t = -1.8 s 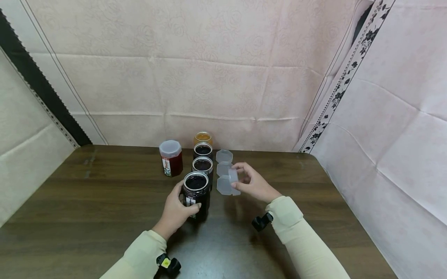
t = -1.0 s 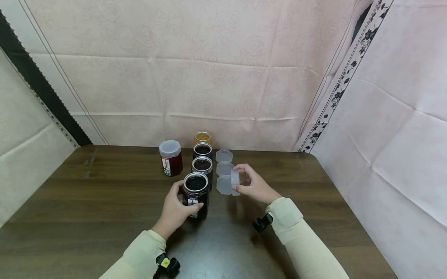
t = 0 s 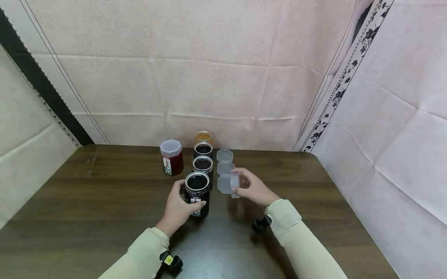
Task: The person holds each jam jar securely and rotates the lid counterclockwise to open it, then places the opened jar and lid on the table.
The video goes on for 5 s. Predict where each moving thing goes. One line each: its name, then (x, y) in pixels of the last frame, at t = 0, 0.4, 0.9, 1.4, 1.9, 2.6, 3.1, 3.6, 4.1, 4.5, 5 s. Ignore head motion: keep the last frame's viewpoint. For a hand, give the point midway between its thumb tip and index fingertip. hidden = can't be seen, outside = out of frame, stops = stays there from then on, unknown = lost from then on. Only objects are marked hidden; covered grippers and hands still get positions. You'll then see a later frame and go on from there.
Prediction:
translucent plastic lid: (235, 185) (235, 186) (235, 188) (234, 190) (234, 191) (234, 194) (232, 197) (232, 199) stops
right hand: (230, 180) (231, 181) (232, 183) (234, 187) (234, 189) (234, 192) (234, 195) (233, 199) stops

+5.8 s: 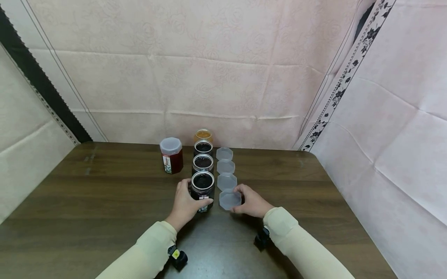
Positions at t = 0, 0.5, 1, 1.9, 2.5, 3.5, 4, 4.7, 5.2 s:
left hand: (201, 189) (201, 190) (201, 190) (195, 190) (178, 183) (163, 168) (163, 165) (162, 162) (163, 160)
right hand: (231, 201) (231, 203) (230, 203) (235, 193) (239, 182) (238, 176) (236, 172) (231, 166) (225, 164)

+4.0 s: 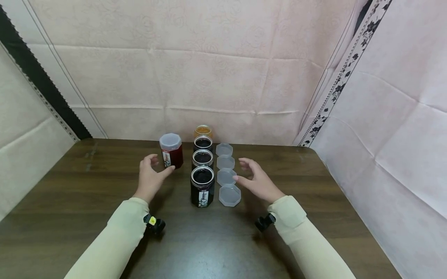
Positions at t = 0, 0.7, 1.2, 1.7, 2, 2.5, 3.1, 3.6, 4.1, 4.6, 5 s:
left hand: (163, 161) (161, 158) (163, 156) (164, 156) (165, 155) (164, 154) (165, 153) (167, 152) stops
right hand: (235, 168) (230, 162) (225, 159) (217, 156) (213, 155) (205, 155) (199, 152) (195, 151) (194, 151) (192, 150) (189, 148)

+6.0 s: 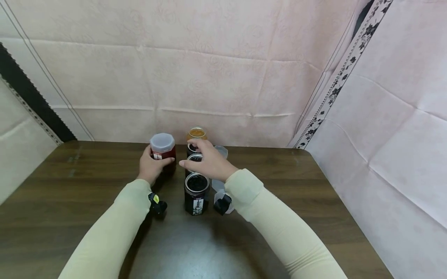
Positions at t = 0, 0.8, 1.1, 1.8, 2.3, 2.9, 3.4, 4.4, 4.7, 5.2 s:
red jam jar: (163, 155) (160, 158) (158, 160) (158, 167) (161, 172) (163, 180) (165, 190) (175, 202) (178, 204) (183, 210)
translucent plastic lid: (162, 141) (157, 144) (155, 146) (155, 152) (159, 156) (161, 164) (163, 173) (175, 185) (179, 187) (186, 192)
left hand: (162, 150) (159, 153) (157, 155) (157, 163) (160, 168) (162, 176) (165, 184) (173, 194) (177, 196) (183, 202)
right hand: (183, 151) (182, 155) (183, 156) (184, 160) (188, 161) (193, 166) (193, 171) (191, 176) (191, 178) (188, 184)

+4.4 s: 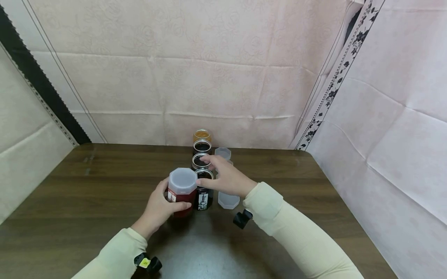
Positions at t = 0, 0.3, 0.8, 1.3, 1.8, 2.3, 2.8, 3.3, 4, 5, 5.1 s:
red jam jar: (182, 195) (185, 197) (190, 202) (196, 205) (199, 207) (200, 207) (201, 208) (202, 209) (204, 214) (204, 209) (204, 208)
translucent plastic lid: (183, 179) (187, 181) (192, 185) (199, 189) (203, 191) (204, 191) (205, 192) (207, 192) (207, 196) (210, 187) (211, 186)
left hand: (181, 188) (184, 190) (190, 195) (197, 198) (202, 200) (203, 200) (204, 199) (206, 200) (208, 205) (207, 201) (207, 200)
right hand: (197, 170) (197, 172) (195, 176) (193, 181) (194, 187) (194, 193) (196, 192) (196, 194) (197, 198) (200, 190) (200, 190)

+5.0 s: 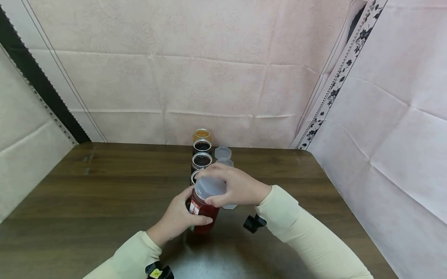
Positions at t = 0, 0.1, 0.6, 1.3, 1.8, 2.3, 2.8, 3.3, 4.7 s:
red jam jar: (204, 209) (204, 209) (202, 207) (200, 207) (200, 207) (198, 208) (197, 209) (196, 212) (195, 213)
translucent plastic lid: (210, 188) (211, 187) (215, 185) (217, 184) (219, 183) (221, 185) (224, 186) (226, 187) (230, 190)
left hand: (208, 202) (207, 201) (205, 200) (202, 199) (201, 200) (197, 201) (196, 205) (193, 207) (193, 213)
right hand: (200, 191) (200, 191) (204, 187) (206, 184) (209, 183) (211, 184) (214, 184) (217, 183) (223, 185)

